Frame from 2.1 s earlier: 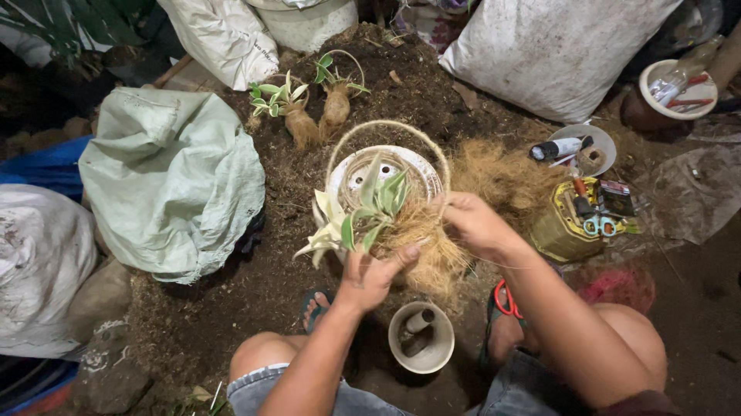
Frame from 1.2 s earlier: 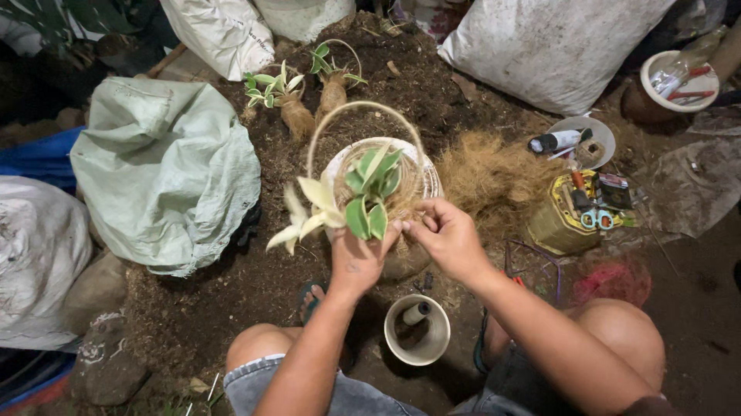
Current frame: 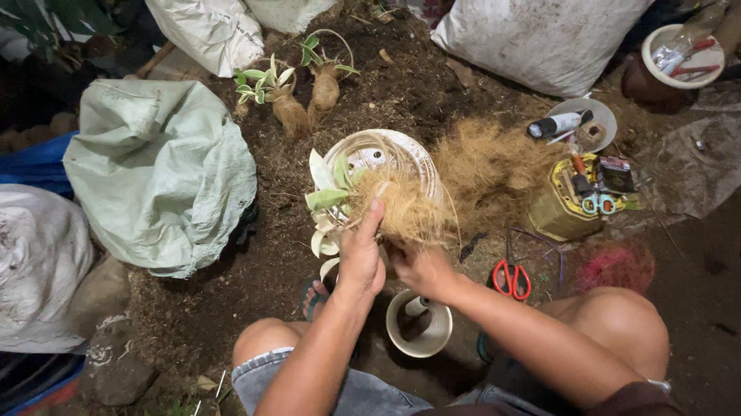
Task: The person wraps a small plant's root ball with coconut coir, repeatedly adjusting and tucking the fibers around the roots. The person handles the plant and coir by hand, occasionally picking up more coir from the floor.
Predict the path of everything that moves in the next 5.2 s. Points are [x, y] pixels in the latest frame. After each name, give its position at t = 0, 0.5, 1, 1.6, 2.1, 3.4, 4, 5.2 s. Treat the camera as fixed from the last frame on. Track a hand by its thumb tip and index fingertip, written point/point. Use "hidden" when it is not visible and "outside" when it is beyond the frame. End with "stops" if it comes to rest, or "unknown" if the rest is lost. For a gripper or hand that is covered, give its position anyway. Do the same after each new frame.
variegated plant with coir root ball and twine loop: [382, 206] [371, 201] [389, 204] [376, 217] [373, 215] [373, 212] [359, 207] [357, 207]
left hand: [376, 204]/[378, 188] [395, 211]/[385, 212] [374, 213]/[377, 195] [390, 231]/[383, 205] [387, 232]/[384, 217] [396, 228]/[393, 214] [375, 213]/[383, 241] [369, 208]/[364, 191]
right hand: [395, 255]/[388, 237] [414, 215]/[414, 228] [414, 221]/[408, 219] [406, 222]/[400, 226] [426, 212]/[424, 216] [401, 228]/[403, 221] [397, 267]/[390, 241] [382, 297]/[375, 294]

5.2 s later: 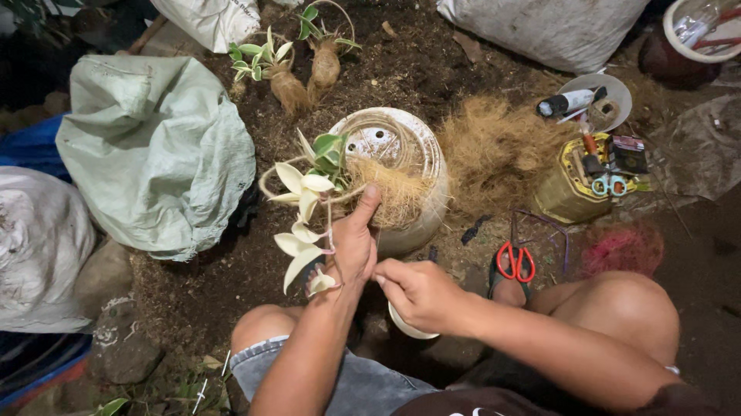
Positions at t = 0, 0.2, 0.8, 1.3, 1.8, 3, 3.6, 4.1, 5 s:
variegated plant with coir root ball and twine loop: [357, 187] [365, 190] [380, 201] [372, 198] [369, 196] [400, 199] [413, 186] [409, 201] [404, 198]
left hand: [369, 189]/[364, 170] [370, 191]/[373, 180] [382, 227]/[376, 188] [402, 235]/[392, 206] [394, 231]/[384, 197] [417, 232]/[415, 211] [376, 207]/[389, 186] [393, 227]/[386, 193] [388, 233]/[388, 219]
right hand: [382, 281]/[375, 278] [387, 264]/[381, 257] [417, 216]/[422, 227] [410, 223]/[415, 220] [434, 199]/[430, 201] [421, 227]/[414, 171] [430, 206]/[422, 176] [428, 217]/[424, 186] [435, 221]/[423, 186]

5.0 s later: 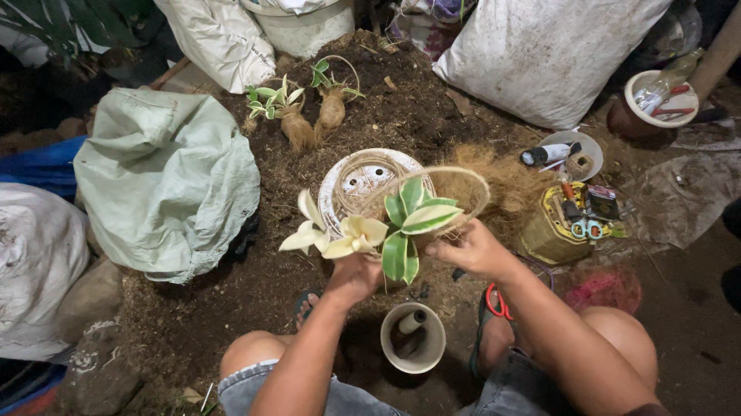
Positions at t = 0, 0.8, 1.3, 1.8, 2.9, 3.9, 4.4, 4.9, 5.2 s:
variegated plant with coir root ball and twine loop: [401, 231] [416, 245] [410, 238] [364, 212] [349, 215] [341, 211] [347, 208] [344, 218] [343, 211]
large pile of coconut coir: [498, 185] [498, 185] [498, 185] [498, 185] [498, 185] [488, 171] [481, 190] [486, 167] [488, 174]
left hand: [384, 265]/[385, 252] [394, 270]/[395, 254] [389, 258]/[388, 239] [385, 231]/[364, 201] [364, 226]/[358, 217] [355, 224]/[343, 216] [363, 218]/[352, 204] [358, 231]/[345, 226] [359, 228]/[339, 207]
right hand: [430, 251]/[419, 220] [542, 196]/[438, 182] [532, 189]/[438, 177] [485, 190]/[479, 171] [561, 152]/[555, 148] [461, 198]/[465, 202] [526, 185]/[532, 183] [484, 204]/[510, 186] [432, 193]/[437, 189]

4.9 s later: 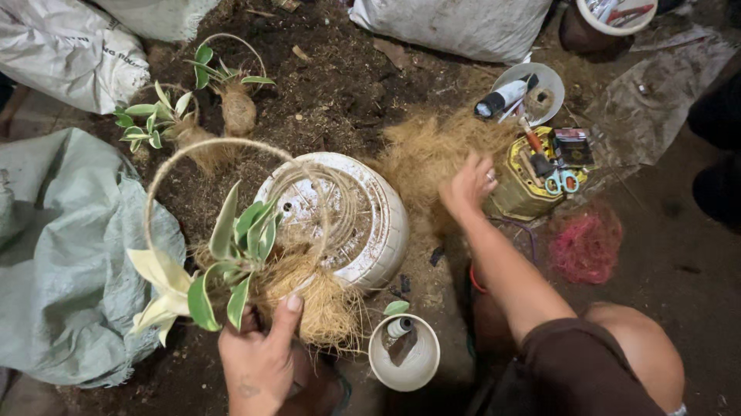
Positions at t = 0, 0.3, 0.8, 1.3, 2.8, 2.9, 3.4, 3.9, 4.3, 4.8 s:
variegated plant with coir root ball and twine loop: [272, 283] [266, 281] [248, 276] [246, 259] [377, 223] [388, 233] [417, 236] [427, 239] [427, 250] [444, 258]
large pile of coconut coir: [438, 156] [442, 154] [431, 167] [453, 184] [466, 203] [483, 204] [480, 190] [488, 189] [469, 174] [473, 179]
left hand: [294, 298]/[278, 290] [292, 300]/[261, 273] [272, 314]/[279, 288] [273, 285]/[261, 261] [371, 246]/[401, 220] [383, 260]/[407, 225] [419, 278]/[401, 215] [434, 282]/[424, 222] [425, 283]/[428, 221] [444, 294]/[438, 237]
right hand: [446, 179]/[472, 152] [386, 177]/[391, 168] [420, 143]/[425, 143] [482, 107]/[479, 108] [437, 162]/[422, 151] [436, 164]/[421, 150] [434, 168]/[422, 154] [462, 144]/[455, 136] [439, 152]/[431, 151] [447, 136]/[442, 140]

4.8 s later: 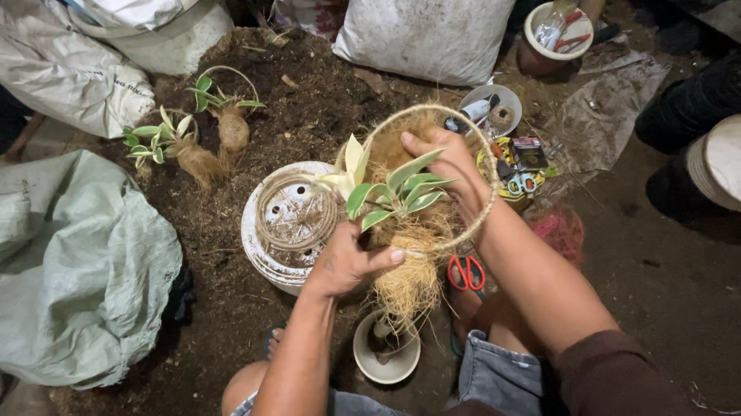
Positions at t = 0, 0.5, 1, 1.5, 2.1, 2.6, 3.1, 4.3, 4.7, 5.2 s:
variegated plant with coir root ball and twine loop: [403, 231] [396, 236] [350, 227] [329, 222] [325, 231] [302, 243] [301, 245] [324, 246] stops
large pile of coconut coir: [415, 156] [440, 168] [420, 180] [420, 180] [396, 198] [369, 231] stops
small tuft of coconut coir: hidden [510, 98] [651, 105] [410, 170] [424, 164] [411, 167] [405, 183] [362, 211] [361, 217] [357, 244]
left hand: [402, 256]/[400, 217] [395, 264]/[392, 230] [349, 253]/[342, 192] [319, 236]/[351, 218] [332, 239]/[310, 210] [317, 262]/[303, 224] [320, 263]/[307, 253] [331, 267]/[323, 243] [331, 269]/[318, 243] [332, 263]/[321, 262]
right hand: [406, 136]/[403, 141] [504, 86]/[498, 86] [649, 85]/[635, 92] [408, 201]/[390, 166] [414, 180]/[426, 147] [410, 174]/[398, 170] [413, 167]/[398, 175] [366, 221]/[353, 208] [361, 232]/[345, 208] [369, 208]/[347, 229]

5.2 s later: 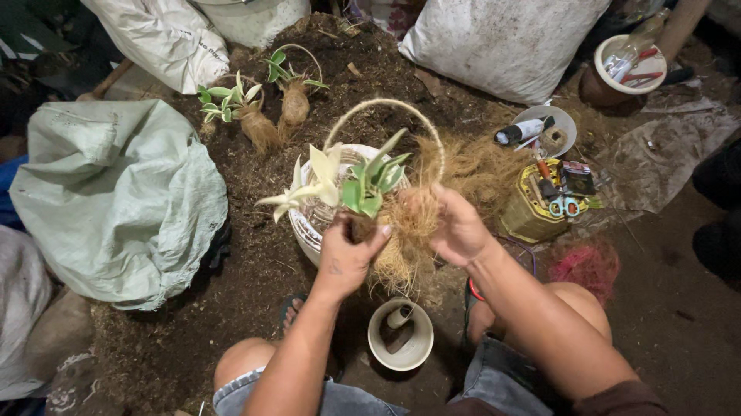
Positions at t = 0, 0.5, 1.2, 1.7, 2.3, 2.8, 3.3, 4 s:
variegated plant with coir root ball and twine loop: [382, 214] [382, 212] [376, 211] [366, 213] [370, 228] [366, 226] [361, 221] [352, 218]
small tuft of coconut coir: [417, 213] [410, 221] [401, 215] [391, 218] [393, 235] [388, 229] hidden hidden
left hand: [386, 229]/[374, 227] [387, 227]/[384, 231] [379, 225]/[372, 219] [377, 220]/[370, 220] [386, 235]/[380, 215] [382, 237]/[378, 222] [379, 240]/[381, 232] [372, 220]/[361, 220]
right hand: [435, 181]/[410, 197] [404, 214]/[402, 199] [383, 238]/[394, 196] [373, 246]/[393, 187] [410, 230]/[397, 204] [401, 213]/[401, 214] [398, 233]/[403, 225] [383, 248]/[378, 229]

